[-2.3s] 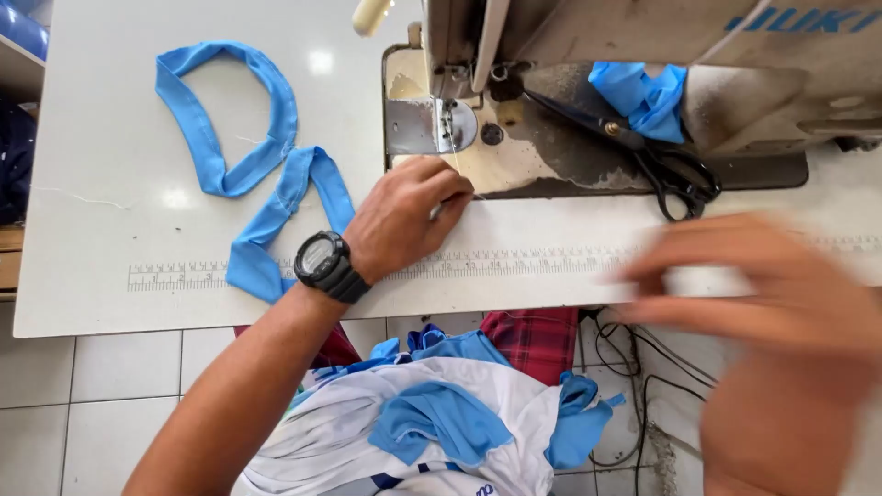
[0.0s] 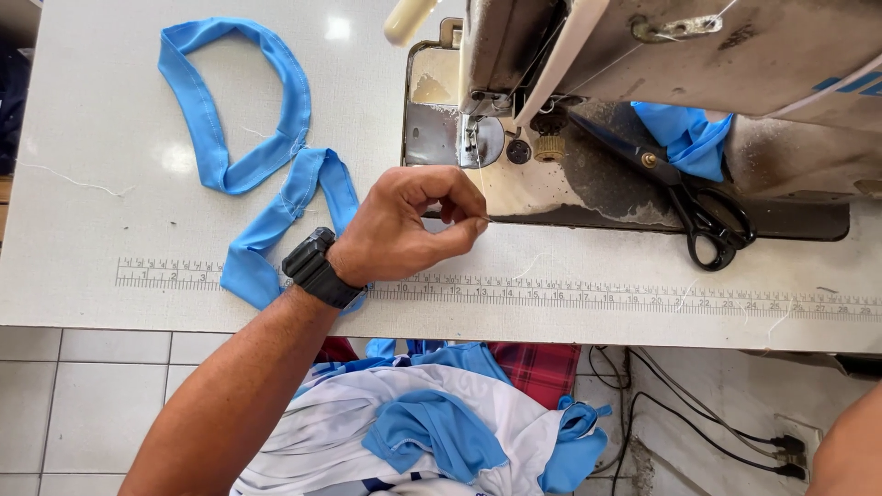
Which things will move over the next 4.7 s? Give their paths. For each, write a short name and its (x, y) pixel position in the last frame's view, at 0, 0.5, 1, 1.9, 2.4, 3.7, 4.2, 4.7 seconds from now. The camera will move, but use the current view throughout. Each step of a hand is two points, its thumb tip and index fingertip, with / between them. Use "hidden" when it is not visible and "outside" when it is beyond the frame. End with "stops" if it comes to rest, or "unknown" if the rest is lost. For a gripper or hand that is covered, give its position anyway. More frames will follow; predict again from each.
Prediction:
white sewing thread: (482, 193) (486, 224) (468, 226) (439, 188) (452, 222) (408, 100) (408, 100) hidden
left hand: (481, 222)/(485, 220) (493, 331)/(505, 326) (496, 338)/(509, 332) (451, 196)/(434, 133) (457, 175)/(464, 175) (395, 214)/(395, 186) (604, 446)/(624, 412) (576, 402)/(573, 361)

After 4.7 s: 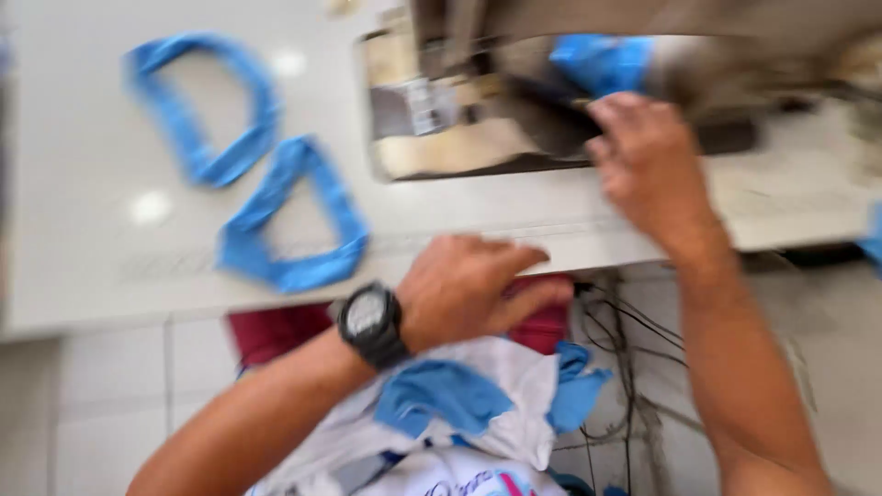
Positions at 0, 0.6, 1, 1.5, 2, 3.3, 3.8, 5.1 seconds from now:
light blue fabric loop: (296, 220) (296, 220) (296, 220) (294, 228) (266, 236) (302, 231) (263, 234) (369, 214)
light blue fabric loop: (205, 107) (200, 108) (167, 111) (163, 126) (155, 148) (166, 158) (198, 149) (198, 149)
black tailor scissors: (579, 121) (579, 121) (579, 121) (607, 145) (504, 218) (577, 165) (595, 155) (595, 155)
left hand: (554, 295)/(546, 266) (243, 173)/(242, 149) (207, 165)/(216, 144) (248, 195)/(257, 178) (211, 207)/(217, 200) (275, 203)/(261, 194) (250, 175)/(251, 144) (381, 129)/(386, 123)
right hand: (593, 143)/(593, 106) (501, 178)/(510, 150) (544, 103)/(553, 70) (564, 76)/(559, 68) (470, 207)/(468, 189) (508, 149)/(488, 128) (478, 158)/(489, 158) (419, 204)/(424, 182)

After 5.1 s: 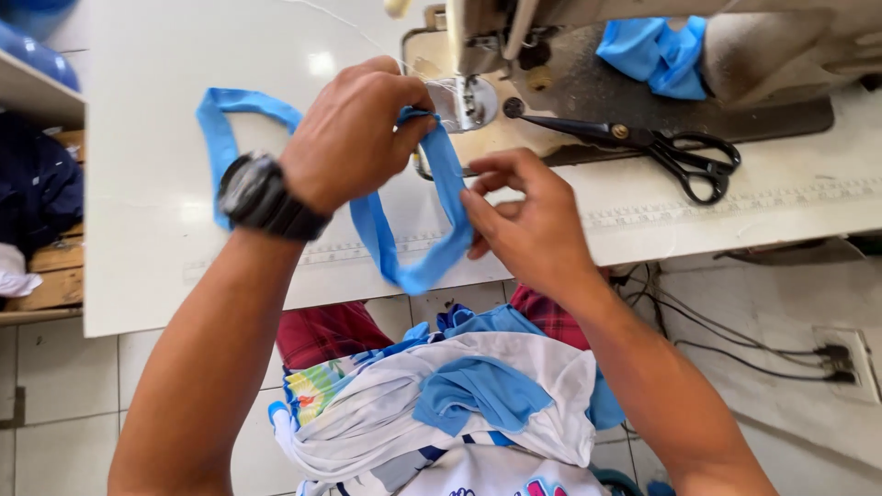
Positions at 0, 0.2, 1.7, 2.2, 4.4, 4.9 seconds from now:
light blue fabric loop: (413, 207) (434, 196) (437, 162) (437, 159) (444, 149) (442, 150)
left hand: (425, 121)/(429, 115) (442, 107)/(441, 109) (474, 129)/(456, 84) (468, 118)/(462, 65) (478, 116)/(463, 72) (480, 130)/(468, 75)
right hand: (465, 195)/(469, 173) (485, 188)/(485, 183) (466, 167)/(475, 141) (462, 165)/(472, 135) (798, 107)/(804, 153) unknown

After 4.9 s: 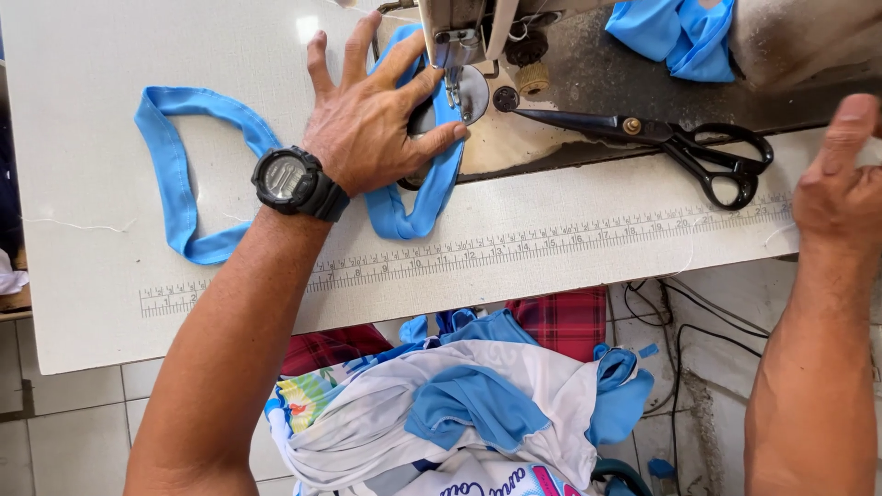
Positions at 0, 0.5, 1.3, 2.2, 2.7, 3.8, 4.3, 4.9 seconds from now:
light blue fabric loop: (420, 154) (424, 135) (397, 159) (394, 171) (404, 177) (417, 202) (438, 192) (427, 170)
left hand: (462, 133)/(447, 63) (424, 122)/(418, 70) (373, 254)/(345, 249) (378, 285)/(353, 257) (393, 309)/(383, 278) (426, 346)/(402, 342) (455, 183)/(445, 165) (395, 129)/(391, 97)

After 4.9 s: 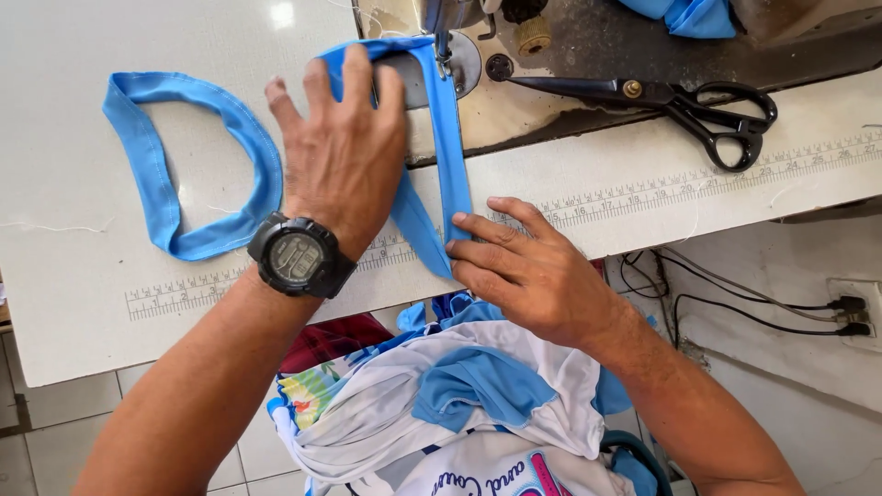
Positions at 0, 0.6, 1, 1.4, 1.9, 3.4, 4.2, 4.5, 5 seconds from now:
light blue fabric loop: (420, 152) (429, 147) (427, 146) (429, 135) (422, 101) (362, 137) (369, 160) (379, 155) (382, 160)
left hand: (384, 110)/(377, 76) (454, 195)/(451, 163) (451, 216)/(450, 166) (451, 216)/(451, 164) (443, 178)/(442, 121) (289, 208)/(289, 212) (362, 253)/(331, 235) (354, 234)/(341, 223) (367, 271)/(345, 256)
right hand: (460, 271)/(455, 271) (469, 271)/(461, 272) (471, 268)/(464, 268) (470, 266)/(465, 266) (468, 207)/(455, 213) (445, 139)/(437, 131) stops

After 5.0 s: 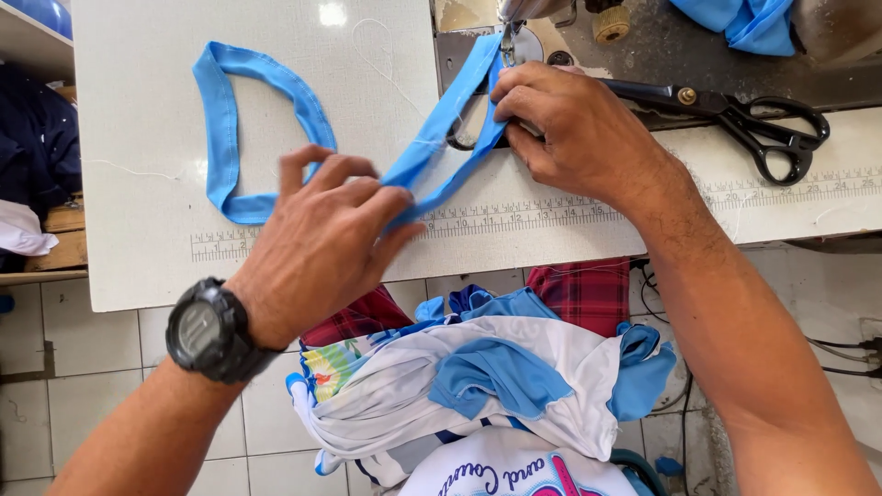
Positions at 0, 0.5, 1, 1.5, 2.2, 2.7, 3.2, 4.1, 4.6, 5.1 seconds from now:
light blue fabric loop: (444, 138) (433, 131) (449, 139) (459, 123) (450, 136) (471, 146) (471, 154) (488, 138) stops
left hand: (417, 240)/(399, 223) (385, 226)/(378, 189) (424, 216)/(395, 201) (466, 203)/(448, 192) (426, 215)/(408, 226) (460, 263)/(445, 256) (468, 275)/(437, 274) (452, 187)/(499, 148) (508, 177)/(494, 149) (510, 194)/(503, 152)
right hand: (502, 128)/(497, 122) (506, 134)/(507, 128) (509, 136)/(508, 128) (507, 130)/(510, 126) (505, 135)/(504, 128) (469, 216)/(463, 211) (470, 231)/(464, 228) (511, 256)/(501, 254) (525, 250)/(510, 255) (519, 252)/(509, 252)

